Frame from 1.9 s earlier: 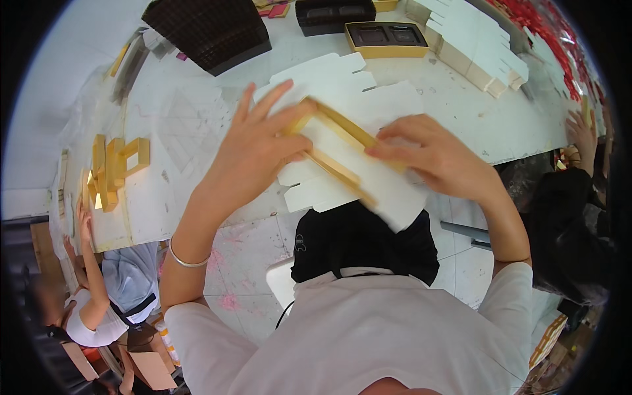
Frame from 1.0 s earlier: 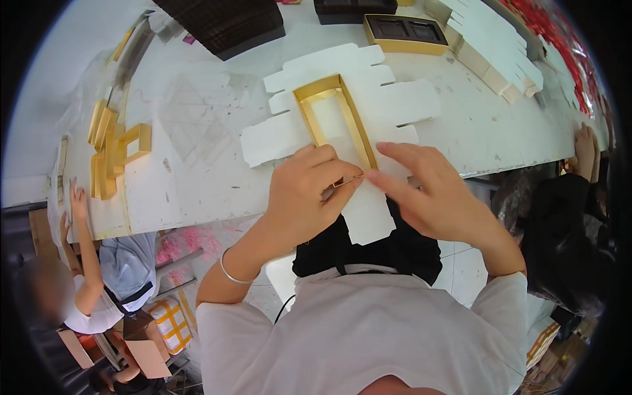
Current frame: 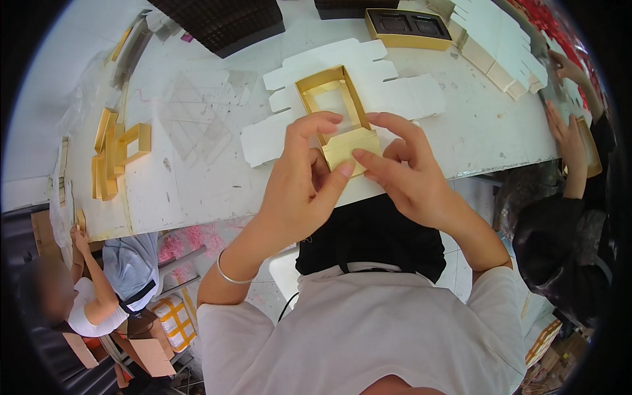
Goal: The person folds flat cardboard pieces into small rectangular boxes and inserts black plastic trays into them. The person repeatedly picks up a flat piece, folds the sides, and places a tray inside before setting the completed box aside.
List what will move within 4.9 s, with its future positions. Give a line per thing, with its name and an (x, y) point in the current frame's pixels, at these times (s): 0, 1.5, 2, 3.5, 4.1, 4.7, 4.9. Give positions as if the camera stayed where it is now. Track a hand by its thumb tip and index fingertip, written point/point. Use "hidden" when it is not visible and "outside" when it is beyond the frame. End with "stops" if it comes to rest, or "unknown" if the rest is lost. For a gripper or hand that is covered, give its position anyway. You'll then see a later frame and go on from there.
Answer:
gold cardboard box: (337, 118) (446, 104) (439, 79) (446, 110) (444, 116) (451, 76) (449, 74)
black plastic tray: (355, 4) (355, 4) (355, 4) (468, 114) (447, 109) (454, 69) (451, 68)
left hand: (349, 166)/(339, 133) (382, 164)/(385, 84) (327, 209)/(333, 150) (413, 123)/(424, 78) (405, 123)/(432, 82) (375, 144)/(385, 73) (311, 229)/(291, 157)
right hand: (372, 174)/(358, 153) (468, 147)/(471, 121) (458, 111)/(454, 92) (474, 101)/(466, 93) (490, 143)/(475, 122) (473, 112)/(476, 81) (411, 166)/(403, 115)

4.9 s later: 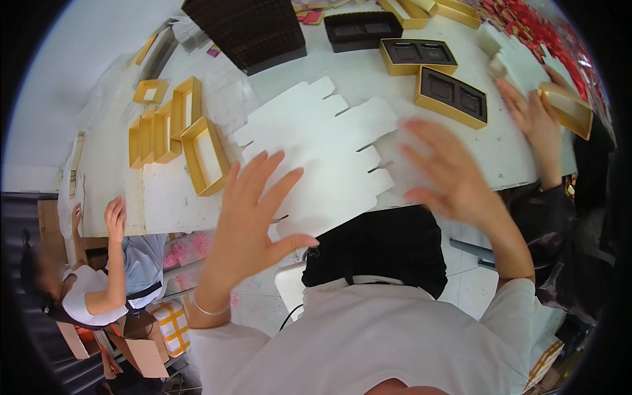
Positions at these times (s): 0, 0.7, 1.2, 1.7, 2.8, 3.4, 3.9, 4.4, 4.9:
gold cardboard box: (311, 158) (337, 158) (332, 147) (317, 156) (340, 160) (350, 178) (329, 164) (338, 161) (335, 158)
left hand: (321, 239)/(306, 172) (323, 191)/(318, 171) (328, 179)/(318, 166) (312, 148)/(287, 111) (346, 204)/(339, 161) (329, 189)/(322, 175) (304, 176)/(326, 121) (297, 217)/(325, 204) (346, 207)/(346, 192)
right hand: (415, 184)/(408, 138) (387, 169)/(382, 158) (373, 171)/(366, 160) (344, 140)/(346, 136) (356, 187)/(353, 163) (369, 192)/(379, 186) (372, 178)/(367, 170) (365, 205)/(364, 189) (371, 197)/(369, 189)

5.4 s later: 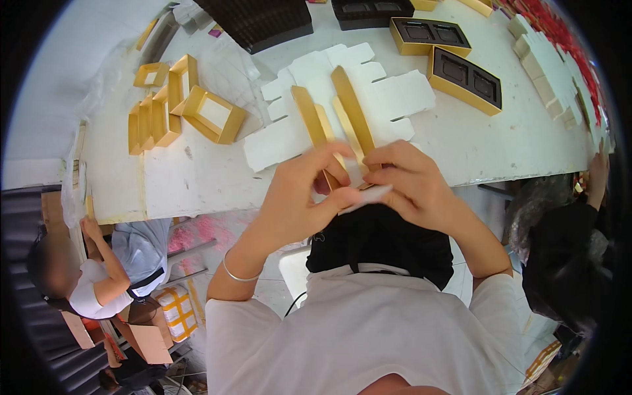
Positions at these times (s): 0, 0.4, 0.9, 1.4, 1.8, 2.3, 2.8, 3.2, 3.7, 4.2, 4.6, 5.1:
gold cardboard box: (341, 135) (345, 127) (343, 135) (358, 141) (345, 156) (336, 168) (327, 150) (323, 150) (324, 143) (326, 147) (321, 141) (346, 124)
left hand: (356, 191)/(348, 160) (337, 163)/(334, 138) (342, 191)/(340, 184) (319, 176)/(312, 166) (303, 182)/(326, 156) (328, 223)/(334, 208) (354, 196)/(346, 195) (343, 201)/(346, 175) (348, 194)/(339, 179) (339, 212)/(335, 177) (312, 184)/(294, 120) (324, 178)/(301, 112)
right hand: (369, 197)/(366, 178) (357, 189)/(353, 162) (364, 190)/(363, 183) (377, 177)/(352, 156) (394, 180)/(366, 169) (368, 199)/(380, 188) (370, 198)/(360, 184) (368, 196)/(360, 186) (362, 197)/(356, 183) (373, 191)/(364, 193) (418, 109)/(410, 83) (398, 14)/(397, 10)

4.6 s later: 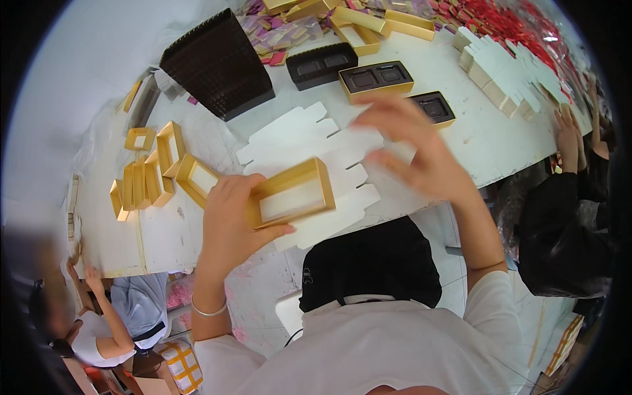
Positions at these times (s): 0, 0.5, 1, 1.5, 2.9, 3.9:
gold cardboard box: (289, 194) (309, 177) (313, 183) (319, 186) (320, 186) (419, 130)
black plastic tray: (322, 64) (323, 62) (335, 162) (317, 185) (319, 185) (421, 126)
left hand: (290, 230)/(268, 177) (300, 223)/(274, 169) (305, 219)/(279, 154) (305, 220)/(295, 161) (299, 221)/(297, 166) (314, 241)/(314, 206)
right hand: (368, 152)/(356, 133) (351, 63)/(351, 59) (341, 145)/(365, 139) (348, 198)/(314, 161) (359, 231)/(347, 189) (361, 224)/(346, 192)

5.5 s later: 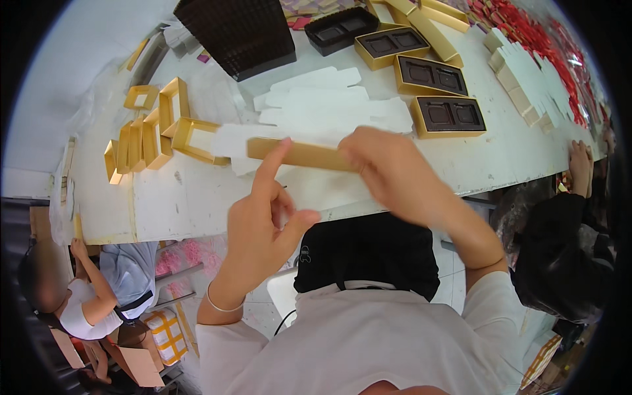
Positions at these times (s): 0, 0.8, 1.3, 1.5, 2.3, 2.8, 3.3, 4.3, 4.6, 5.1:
gold cardboard box: (316, 153) (327, 162) (329, 167) (326, 162) (337, 161) (335, 158) (323, 156) (326, 154) (289, 160) (329, 169)
left hand: (318, 206)/(290, 156) (323, 148)/(338, 124) (315, 157)/(319, 145) (308, 156)/(321, 140) (310, 243)/(316, 218) (338, 213)/(332, 208) (336, 218)/(328, 205) (306, 216)/(303, 201) (263, 199)/(249, 198) (315, 231)/(323, 212)
right hand: (346, 158)/(344, 153) (327, 179)/(326, 171) (341, 200)/(335, 189) (330, 174)/(328, 171) (360, 215)/(371, 197) (356, 212)/(347, 195) (347, 215)/(339, 201) (354, 187)/(340, 174) (377, 171)/(356, 140) (372, 211)/(359, 198)

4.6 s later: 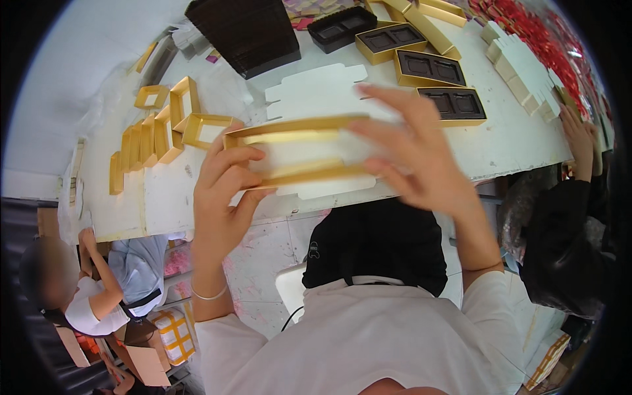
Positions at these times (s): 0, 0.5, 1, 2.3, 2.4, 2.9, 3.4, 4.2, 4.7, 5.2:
gold cardboard box: (296, 153) (333, 163) (327, 156) (321, 151) (318, 150) (310, 157) (327, 149) (343, 155) stops
black plastic tray: (342, 27) (342, 27) (342, 27) (342, 27) (342, 27) (342, 27) (339, 29) (365, 144) (370, 148) (345, 151)
left hand: (271, 186)/(257, 183) (322, 218)/(329, 198) (345, 200)/(341, 196) (331, 199)/(327, 180) (332, 204)/(329, 179) (290, 184)/(297, 113) (311, 184)/(294, 129) (337, 192)/(315, 107) (331, 187)/(318, 121) (330, 193)/(323, 128)
right hand: (379, 154)/(357, 124) (377, 198)/(364, 184) (361, 201)/(355, 189) (350, 199)/(344, 191) (350, 198)/(343, 191) (353, 181)/(333, 174) (360, 28)/(355, 27) (358, 129)/(356, 129) (407, 163)/(376, 130) (382, 177)/(346, 137)

